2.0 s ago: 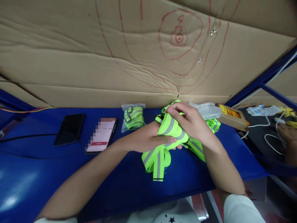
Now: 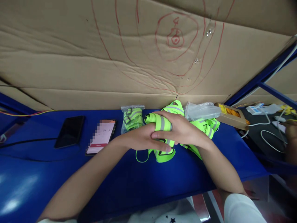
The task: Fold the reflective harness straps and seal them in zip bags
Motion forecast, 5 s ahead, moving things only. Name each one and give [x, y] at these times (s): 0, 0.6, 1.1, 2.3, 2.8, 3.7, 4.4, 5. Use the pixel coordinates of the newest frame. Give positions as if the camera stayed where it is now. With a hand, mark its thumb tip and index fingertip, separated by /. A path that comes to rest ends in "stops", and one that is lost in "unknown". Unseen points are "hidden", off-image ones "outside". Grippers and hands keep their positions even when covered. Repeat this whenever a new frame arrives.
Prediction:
neon green reflective harness: [161, 131] [161, 135] [179, 116] [169, 116] [169, 123] [164, 126] [169, 118] [166, 106]
left hand: [173, 150]/[169, 148] [169, 144]/[168, 137] [167, 116]/[169, 121] [166, 132]/[160, 130] [179, 138]/[175, 132] [174, 142]/[169, 139] [169, 138]/[164, 129] [170, 117]/[168, 103]
right hand: [152, 137]/[151, 117] [152, 129]/[153, 111] [182, 99]/[183, 98] [165, 113]/[166, 95] [164, 112]/[169, 101] [156, 131]/[157, 104] [173, 106]/[164, 108] [171, 103]/[167, 100]

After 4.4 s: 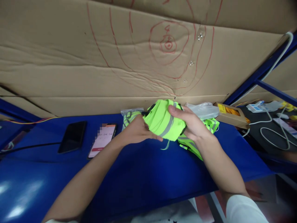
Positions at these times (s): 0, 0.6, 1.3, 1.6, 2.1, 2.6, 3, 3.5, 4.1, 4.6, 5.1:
neon green reflective harness: [165, 120] [161, 108] [146, 128] [151, 143] [152, 143] [151, 143] [151, 145] [147, 140] [149, 139] stops
clear plastic zip bag: hidden hidden [204, 110] [198, 112] [169, 115] [159, 121] [155, 123] [154, 123] [158, 129] [153, 124] [150, 121]
left hand: [166, 139]/[161, 130] [164, 119]/[163, 105] [149, 134]/[149, 125] [153, 148]/[155, 137] [151, 146]/[148, 139] [151, 146]/[150, 138] [152, 147]/[146, 147] [147, 141]/[145, 134] [149, 144]/[146, 140] [147, 143]/[142, 138] [147, 144]/[145, 136]
right hand: [167, 108]/[159, 110] [166, 105]/[163, 103] [178, 107]/[184, 107] [186, 117]/[190, 117] [174, 127]/[171, 122] [163, 138]/[161, 138] [163, 138]/[162, 136] [162, 143]/[155, 140] [155, 151]/[146, 147] [142, 175]/[137, 162] [158, 141]/[152, 132]

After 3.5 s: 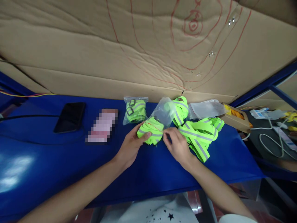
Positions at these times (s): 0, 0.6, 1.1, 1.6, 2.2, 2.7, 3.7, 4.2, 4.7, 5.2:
neon green reflective harness: [151, 131] [153, 131] [153, 128] [154, 130] [151, 128] [149, 127] [155, 130] [156, 128] [158, 128] [158, 130]
clear plastic zip bag: [162, 114] [167, 122] [162, 116] [161, 112] [160, 114] [158, 116] [157, 117] [158, 114] [159, 130] [158, 133]
left hand: [152, 132]/[150, 125] [153, 136]/[149, 131] [151, 134]/[146, 128] [153, 135]/[150, 127] [149, 130]/[149, 123] [145, 126]/[144, 124] [152, 133]/[153, 132] [153, 135]/[149, 128] [151, 137]/[151, 126] [144, 140]/[149, 126]
right hand: [166, 136]/[160, 133] [159, 143]/[151, 138] [144, 166]/[140, 152] [165, 134]/[158, 124] [164, 135]/[162, 141] [160, 140]/[158, 143] [169, 134]/[169, 137] [156, 144]/[159, 132] [159, 140]/[166, 145] [165, 146]/[157, 141]

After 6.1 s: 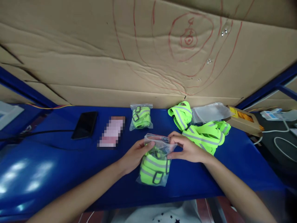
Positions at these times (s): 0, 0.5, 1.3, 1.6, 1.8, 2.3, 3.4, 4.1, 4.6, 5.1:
neon green reflective harness: [155, 167] [141, 192] [143, 188] [144, 184] [142, 182] [143, 183] [143, 185] [139, 175] [140, 172] [141, 173]
clear plastic zip bag: [155, 160] [147, 183] [146, 183] [146, 179] [146, 177] [146, 178] [147, 179] [142, 169] stops
left hand: [156, 143]/[161, 140] [161, 160]/[163, 163] [159, 155]/[162, 159] [154, 146]/[154, 154] [152, 146]/[150, 156] [154, 150]/[155, 155] [159, 155]/[161, 149] [152, 146]/[154, 141] [148, 139]/[153, 137] [150, 141]/[154, 140]
right hand: [167, 159]/[172, 153] [168, 155]/[163, 157] [158, 165]/[157, 153] [160, 159]/[163, 157] [160, 158]/[164, 158] [160, 160]/[162, 159] [163, 159]/[160, 158] [166, 161]/[164, 158] [166, 158]/[170, 159] [164, 157]/[167, 157]

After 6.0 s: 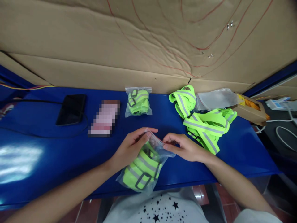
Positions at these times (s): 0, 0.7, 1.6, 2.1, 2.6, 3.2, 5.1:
neon green reflective harness: [142, 169] [141, 171] [143, 176] [143, 177] [142, 167] [141, 161] [161, 103]
clear plastic zip bag: [144, 164] [144, 166] [146, 171] [147, 171] [144, 161] [144, 156] [162, 100]
left hand: [153, 133]/[157, 132] [158, 140]/[157, 144] [157, 139]/[155, 150] [157, 140]/[156, 150] [156, 138]/[152, 141] [149, 127]/[153, 134] [148, 135]/[151, 139]
right hand: [163, 147]/[164, 147] [160, 151]/[162, 150] [158, 148]/[163, 151] [163, 153]/[165, 153] [164, 147]/[168, 147] [164, 147]/[166, 146] unknown

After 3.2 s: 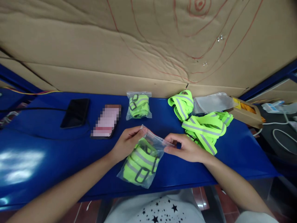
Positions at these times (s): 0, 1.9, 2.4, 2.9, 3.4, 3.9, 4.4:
neon green reflective harness: [141, 163] [161, 106] stops
clear plastic zip bag: [144, 157] [161, 104] stops
neon green reflective harness: [181, 104] hidden [200, 119] [179, 113] [162, 126] [162, 132] [169, 144]
left hand: [149, 129]/[153, 136] [147, 137]/[151, 140] [137, 130]/[144, 119] [153, 159]/[159, 154] [147, 143]/[149, 139] [138, 164]/[148, 155] [150, 178]/[160, 185]

